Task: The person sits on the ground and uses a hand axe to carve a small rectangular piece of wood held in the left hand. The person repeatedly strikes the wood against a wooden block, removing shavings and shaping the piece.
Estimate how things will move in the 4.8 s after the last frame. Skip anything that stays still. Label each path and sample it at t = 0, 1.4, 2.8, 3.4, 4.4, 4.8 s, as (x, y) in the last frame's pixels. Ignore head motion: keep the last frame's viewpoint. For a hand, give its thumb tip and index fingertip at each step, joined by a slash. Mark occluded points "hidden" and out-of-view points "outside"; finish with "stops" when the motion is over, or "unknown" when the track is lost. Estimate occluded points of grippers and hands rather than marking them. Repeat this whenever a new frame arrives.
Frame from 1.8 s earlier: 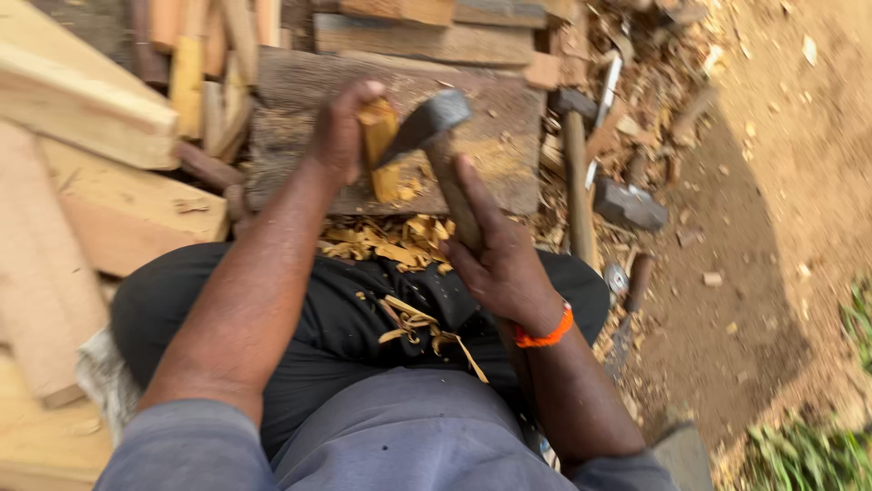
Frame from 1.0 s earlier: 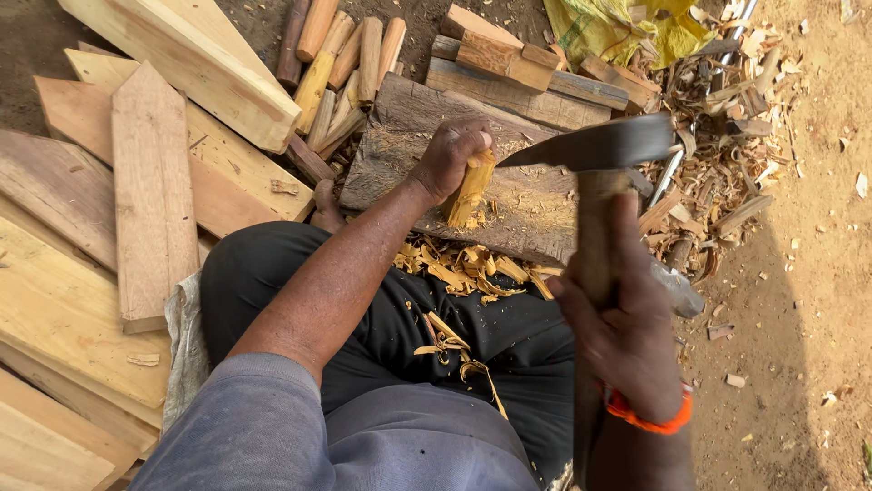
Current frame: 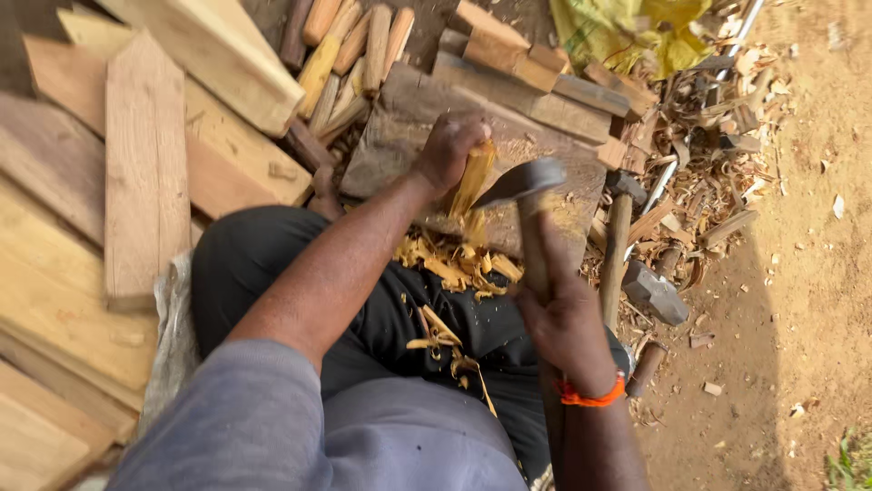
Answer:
hand axe with steel head and wooden handle: (533, 239) (498, 230) (554, 254) (553, 253) (562, 244) (543, 225)
small rectangular yellow-brown wood piece: (473, 179) (460, 167) (463, 132) (464, 164) (470, 169) (470, 175)
left hand: (489, 124)/(478, 139) (478, 126)/(473, 139) (465, 62)/(462, 79) (505, 105)/(492, 111) (483, 99)/(496, 131) (487, 130)/(496, 145)
right hand: (514, 284)/(547, 208) (487, 274)/(515, 191) (529, 292)/(573, 232) (526, 293)/(572, 232) (536, 297)/(586, 228) (521, 276)/(565, 203)

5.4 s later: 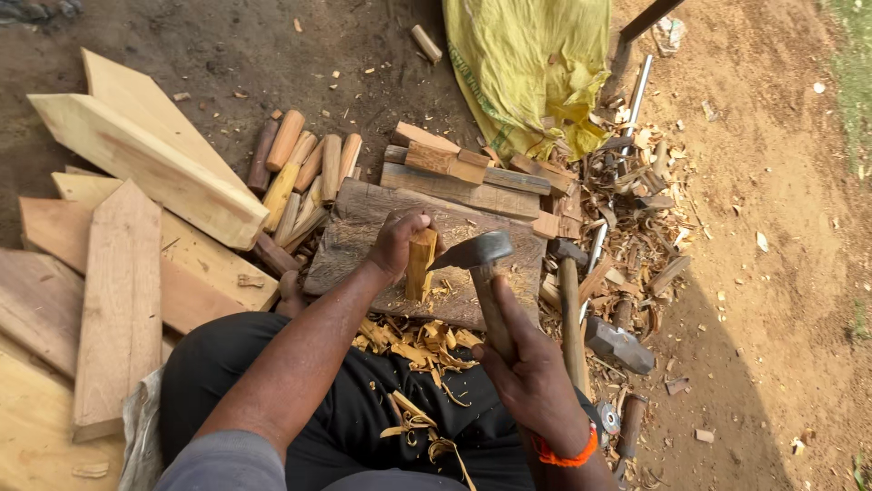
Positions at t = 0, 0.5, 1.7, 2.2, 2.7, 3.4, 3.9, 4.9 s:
hand axe with steel head and wooden handle: (489, 300) (481, 287) (499, 289) (485, 299) (463, 311) (534, 309) (500, 302) (553, 325)
right hand: (480, 348)/(502, 279) (475, 340)/(492, 271) (483, 335)/(513, 257) (471, 338)/(492, 261) (454, 348)/(461, 275) (510, 346)/(557, 277) (485, 348)/(510, 277) (525, 371)/(573, 296)

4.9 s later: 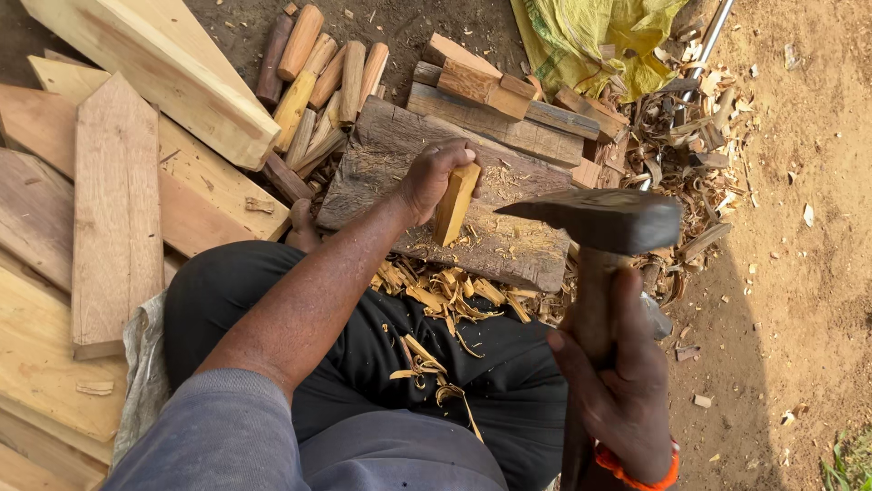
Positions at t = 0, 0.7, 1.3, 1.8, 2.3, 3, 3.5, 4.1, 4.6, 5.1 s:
hand axe with steel head and wooden handle: (594, 300) (539, 262) (621, 295) (606, 281) (597, 278) (490, 258) (485, 265) (490, 273) (512, 276) (555, 268)
left hand: (466, 151)/(476, 166) (472, 175)/(479, 183) (468, 174)/(478, 189) (467, 172)/(476, 184) (467, 165)/(473, 178) (463, 166)/(474, 172) (466, 168)/(474, 176) (462, 160)/(472, 168) (473, 163)/(480, 167) (469, 163)/(481, 181)
right hand: (554, 344)/(624, 272) (511, 302)/(560, 230) (550, 319)/(651, 243) (562, 322)/(664, 251) (550, 314)/(635, 236) (486, 303)/(502, 226) (483, 304)/(507, 227) (477, 317)/(497, 244) (493, 312)/(522, 247) (531, 315)/(577, 242)

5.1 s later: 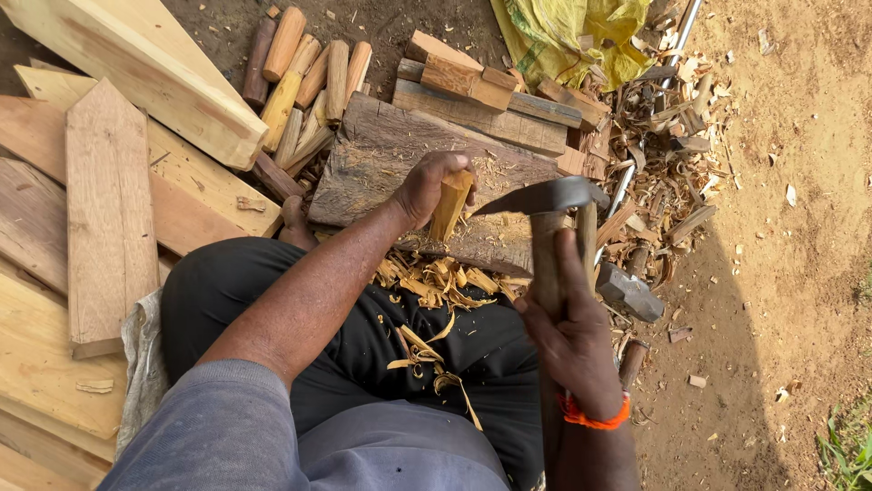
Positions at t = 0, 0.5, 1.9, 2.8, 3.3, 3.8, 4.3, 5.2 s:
hand axe with steel head and wooden handle: (546, 259) (570, 253) (526, 250) (484, 260) (489, 262) (494, 266) (496, 255) (508, 268)
left hand: (460, 159)/(472, 178) (458, 166)/(467, 184) (457, 161)/(462, 180) (461, 158)/(470, 177) (460, 155)/(466, 175) (452, 147)/(464, 166) (451, 137)/(459, 159) (457, 127)/(462, 168)
right hand: (524, 305)/(567, 233) (532, 299)/(597, 220) (504, 298)/(541, 224) (478, 302)/(499, 226) (474, 297)/(500, 225) (478, 303)/(503, 233) (483, 300)/(507, 229) (500, 308)/(521, 241)

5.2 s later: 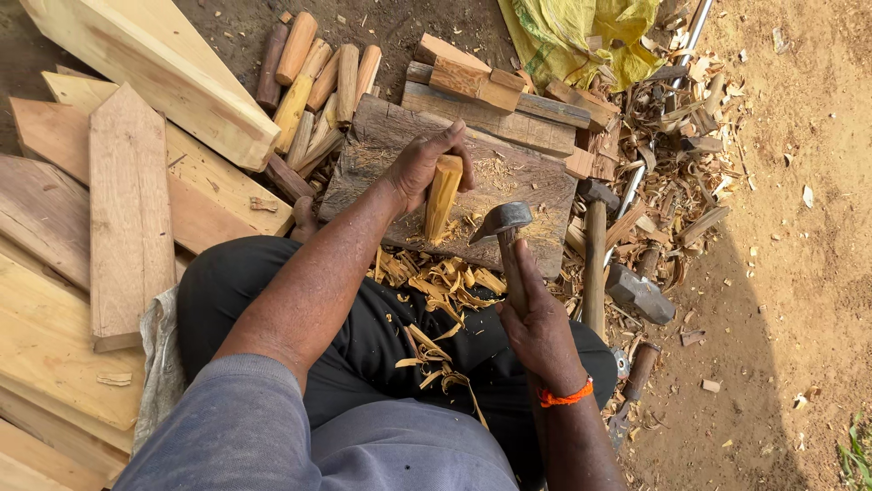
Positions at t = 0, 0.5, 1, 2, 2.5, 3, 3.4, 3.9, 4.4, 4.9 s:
hand axe with steel head and wooden handle: (511, 266) (604, 267) (596, 263) (499, 256) (487, 259) (474, 260) (493, 263) (497, 253) (504, 241) (508, 233)
left hand: (459, 126)/(465, 167) (467, 151)/(463, 173) (466, 148)/(463, 172) (458, 142)/(456, 164) (462, 141)/(458, 162) (456, 142)/(454, 162) (455, 147)/(452, 161) (455, 153)/(445, 153) (457, 185)/(440, 184) (470, 221)/(448, 193)
right hand: (503, 306)/(524, 239) (556, 307)/(641, 226) (547, 297)/(638, 216) (482, 299)/(512, 221) (472, 301)/(497, 224) (469, 298)/(488, 227) (479, 305)/(505, 237) (485, 296)/(510, 231) (492, 286)/(518, 216) (491, 277)/(522, 209)

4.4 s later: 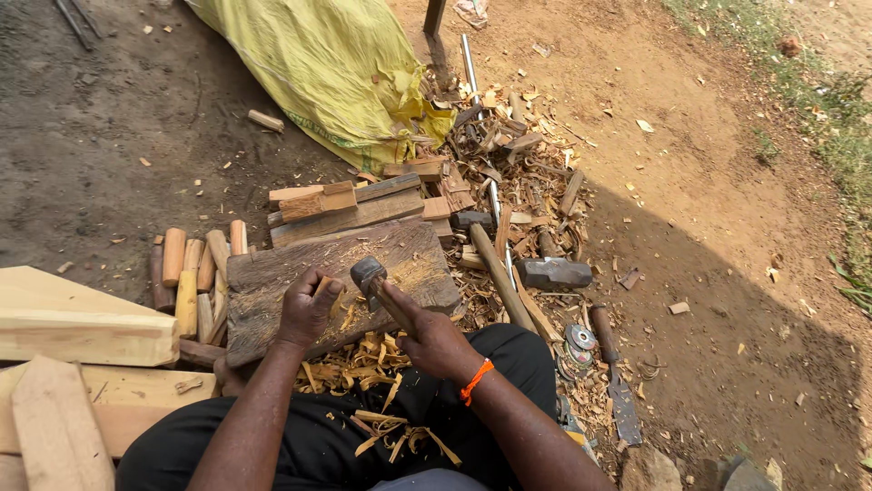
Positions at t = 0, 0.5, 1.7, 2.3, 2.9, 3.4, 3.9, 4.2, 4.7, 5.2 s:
hand axe with steel head and wooden handle: (391, 304) (389, 296) (380, 308) (388, 278) (434, 266) (404, 265) (399, 266) (382, 276) (374, 287) (372, 289)
left hand: (339, 282)/(333, 288) (355, 304)/(339, 292) (291, 241)/(323, 256) (305, 259)/(321, 261) (318, 266)/(333, 269) (319, 267)/(332, 270) (319, 266)/(334, 267) (313, 261)/(325, 265) (311, 262)/(319, 264) (308, 261)/(319, 261)
right hand: (403, 344)/(390, 280) (400, 337)/(387, 274) (391, 346)/(374, 282) (385, 325)/(373, 253) (395, 325)/(401, 241) (385, 307)/(405, 203) (385, 307)/(398, 209) (390, 325)/(384, 250) (383, 330)/(374, 259) (385, 332)/(372, 264)

